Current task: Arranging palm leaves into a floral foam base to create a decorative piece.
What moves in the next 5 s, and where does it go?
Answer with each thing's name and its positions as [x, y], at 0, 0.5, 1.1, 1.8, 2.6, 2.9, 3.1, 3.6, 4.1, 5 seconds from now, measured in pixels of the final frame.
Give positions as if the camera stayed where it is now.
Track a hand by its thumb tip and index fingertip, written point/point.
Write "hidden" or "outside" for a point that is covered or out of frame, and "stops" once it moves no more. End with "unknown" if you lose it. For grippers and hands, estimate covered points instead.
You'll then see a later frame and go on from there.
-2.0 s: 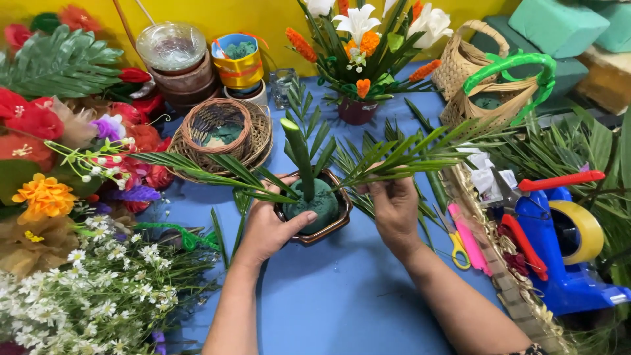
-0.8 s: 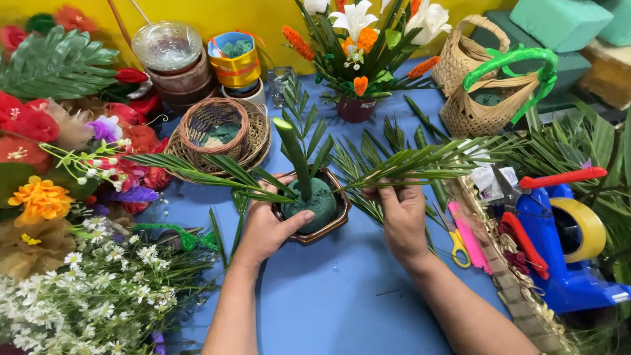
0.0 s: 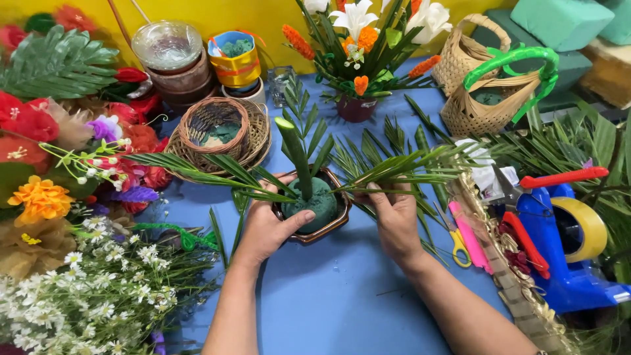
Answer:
green palm frond: [214, 175] [214, 175] [214, 175] [214, 175] [214, 175] [214, 175] [207, 175] [205, 173] [198, 174] [163, 190]
left hand: [315, 215]/[295, 176] [315, 214]/[296, 176] [316, 215]/[296, 175] [316, 214]/[297, 175] [293, 196]/[287, 173] [286, 195]/[281, 182] [275, 195]/[277, 191] [274, 194]/[276, 198] [263, 192]/[268, 196] [219, 189]/[231, 191]
right hand: [371, 185]/[370, 180] [375, 182]/[370, 181] [363, 182]/[354, 190] [356, 182]/[346, 186] [348, 198]/[337, 182] [342, 221]/[333, 176] [327, 232]/[325, 180] [309, 219]/[319, 173] stops

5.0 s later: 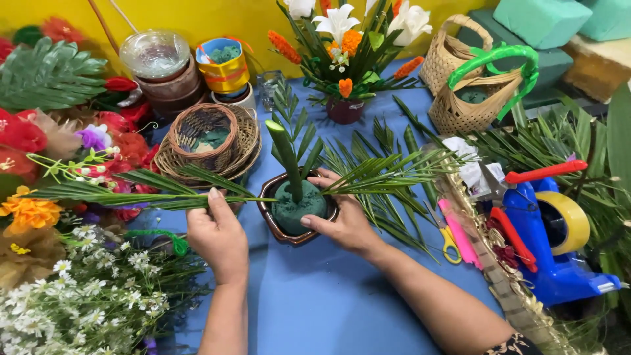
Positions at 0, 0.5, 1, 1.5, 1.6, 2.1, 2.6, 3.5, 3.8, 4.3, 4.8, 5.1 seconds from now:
green palm frond: [153, 197] [151, 197] [156, 194] [166, 191] [174, 190] [180, 187] [182, 185] [182, 186] [182, 185] [167, 187] [145, 194] [159, 182]
left hand: [209, 195]/[221, 196] [209, 198]/[221, 199] [217, 197]/[226, 200] [227, 196]/[234, 200] [236, 196]/[242, 200] [239, 198]/[246, 200] [240, 198]/[248, 200] [239, 201]/[250, 204] [242, 200]/[252, 204] [231, 195]/[242, 198] [209, 194]/[222, 195] [226, 192]/[237, 195]

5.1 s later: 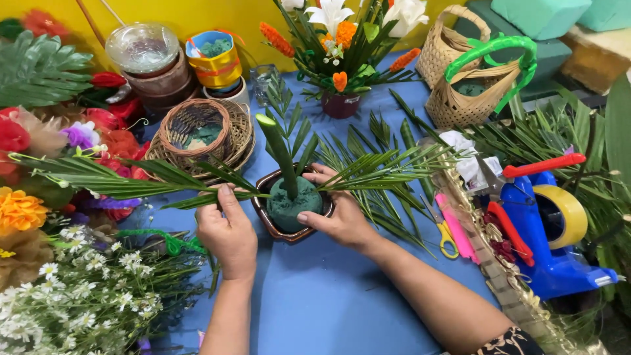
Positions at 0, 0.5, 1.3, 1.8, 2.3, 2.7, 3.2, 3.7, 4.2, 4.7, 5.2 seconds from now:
green palm frond: [149, 181] [168, 175] [177, 180] [139, 196] [167, 190] [147, 197] [152, 212] [160, 209] [164, 227] [159, 227] [170, 231]
left hand: [218, 191]/[229, 193] [239, 187]/[245, 190] [246, 196]/[253, 198] [204, 198]/[218, 198] [229, 193]/[238, 197] [211, 201]/[221, 202] [219, 206]/[226, 209] [230, 203]/[240, 206] [233, 207]/[238, 207] [228, 207]/[235, 212] [238, 209]/[241, 209]

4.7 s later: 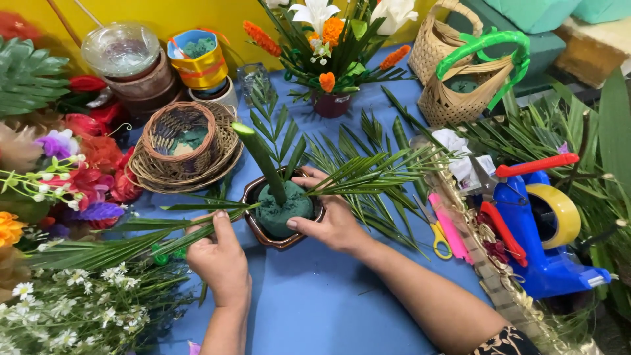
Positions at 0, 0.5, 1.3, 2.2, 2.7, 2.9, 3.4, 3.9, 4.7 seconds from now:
green palm frond: [145, 238] [156, 241] [169, 234] [177, 230] [178, 231] [162, 235] stops
left hand: [217, 214]/[224, 219] [227, 216]/[230, 215] [238, 210]/[242, 209] [248, 207]/[247, 196] [248, 208]/[247, 195] [246, 209]/[251, 198] [244, 201]/[252, 186] [252, 206]/[252, 187] [276, 210]/[250, 185]
right hand: [291, 223]/[295, 181] [291, 223]/[295, 181] [291, 223]/[296, 180] [289, 223]/[296, 179] [289, 223]/[296, 180] [290, 223]/[297, 179] [282, 220]/[293, 170] [321, 216]/[326, 171] [304, 180]/[296, 165]

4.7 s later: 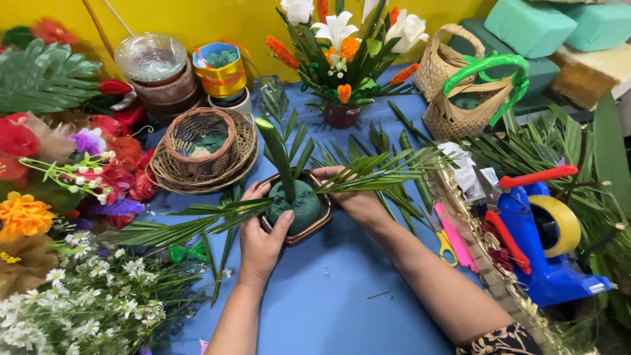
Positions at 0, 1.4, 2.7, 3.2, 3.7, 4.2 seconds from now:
potted white and orange flower arrangement: [342, 73] [347, 71] [398, 67] stops
bunch of small palm fronds: [377, 189] [377, 189] [377, 189] [377, 189] [377, 189] [377, 207]
left hand: [292, 211]/[267, 186] [274, 214]/[258, 188] [274, 214]/[257, 189] stops
right hand: [319, 183]/[311, 169] [304, 133]/[316, 111] [357, 135]/[360, 119] [372, 165]/[373, 154] [377, 225]/[389, 217] [385, 210]/[390, 200]

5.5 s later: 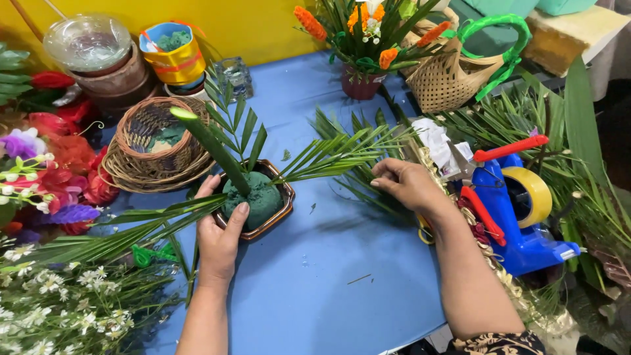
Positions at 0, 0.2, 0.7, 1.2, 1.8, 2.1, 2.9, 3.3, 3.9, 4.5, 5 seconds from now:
bunch of small palm fronds: [363, 173] [365, 167] [357, 181] [353, 181] [360, 154] [367, 143] [357, 175] [362, 167] [369, 160] [354, 175] [348, 171]
right hand: [375, 186]/[373, 176] [381, 174]/[380, 157] [381, 177]/[385, 166] [367, 213]/[378, 201] [382, 181]/[383, 175] [390, 165]/[392, 161] [376, 172]/[383, 161] [390, 153]/[385, 147] [393, 156]/[405, 131] [376, 173]/[377, 169] [359, 198]/[365, 186]

